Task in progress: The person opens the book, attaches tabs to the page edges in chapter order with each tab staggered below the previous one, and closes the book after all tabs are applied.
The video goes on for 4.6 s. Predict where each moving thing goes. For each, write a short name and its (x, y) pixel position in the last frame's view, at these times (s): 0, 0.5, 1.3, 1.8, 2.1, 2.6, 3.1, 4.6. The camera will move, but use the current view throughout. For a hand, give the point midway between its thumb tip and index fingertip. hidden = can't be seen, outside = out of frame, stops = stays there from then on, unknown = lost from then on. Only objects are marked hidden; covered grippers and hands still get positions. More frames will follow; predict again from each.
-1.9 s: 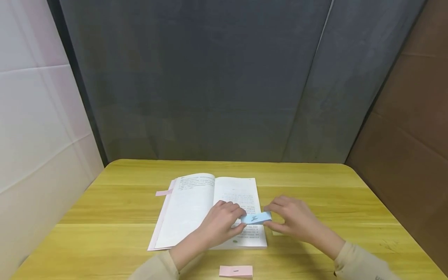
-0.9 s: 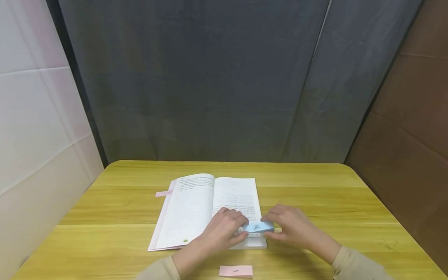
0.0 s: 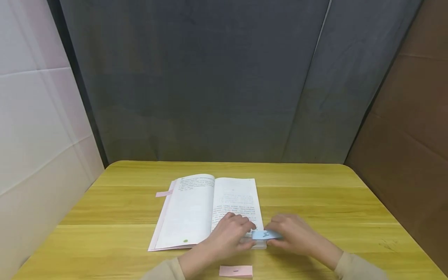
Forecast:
blue sticky tab pad: (267, 234) (286, 245) stops
yellow sticky tab pad: (283, 231) (283, 231) (283, 231) (283, 231) (284, 230) (280, 226) (264, 231) (257, 230)
right hand: (257, 236) (275, 247) (275, 241) (277, 231) (276, 232) (273, 227) (259, 231) (257, 231)

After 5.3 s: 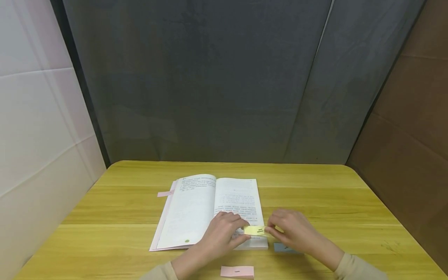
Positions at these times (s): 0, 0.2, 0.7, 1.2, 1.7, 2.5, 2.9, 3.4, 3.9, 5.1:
yellow sticky tab pad: (258, 231) (257, 230) (256, 231) (256, 232) (261, 243) hidden hidden hidden hidden hidden
single yellow sticky tab: hidden hidden hidden (256, 236) (267, 221) (267, 211) stops
left hand: (240, 231) (239, 231) (238, 232) (238, 232) (241, 243) outside (260, 268) (249, 223) (249, 216) (248, 219)
right hand: (257, 230) (255, 228) (253, 233) (253, 240) (267, 224) (265, 209) (263, 208) (263, 206) (262, 205) (267, 207)

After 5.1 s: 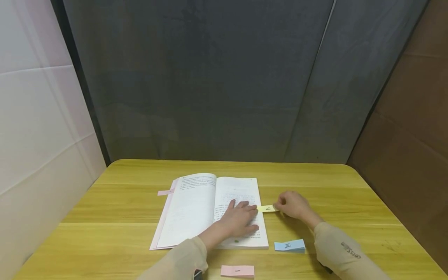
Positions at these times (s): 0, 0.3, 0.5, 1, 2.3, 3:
single yellow sticky tab: (267, 208) (267, 209) (266, 208) (265, 208) (266, 209) (226, 177)
left hand: (249, 218) (248, 218) (248, 218) (240, 225) (218, 231) (207, 226)
right hand: (267, 206) (267, 206) (267, 207) (263, 199) (252, 242) (253, 244)

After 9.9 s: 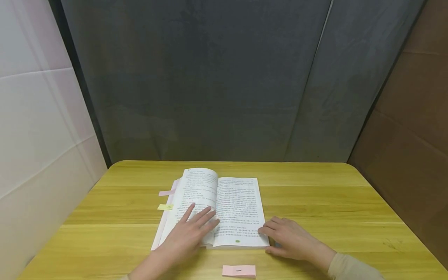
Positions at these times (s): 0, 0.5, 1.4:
left hand: (201, 229) (216, 236) unknown

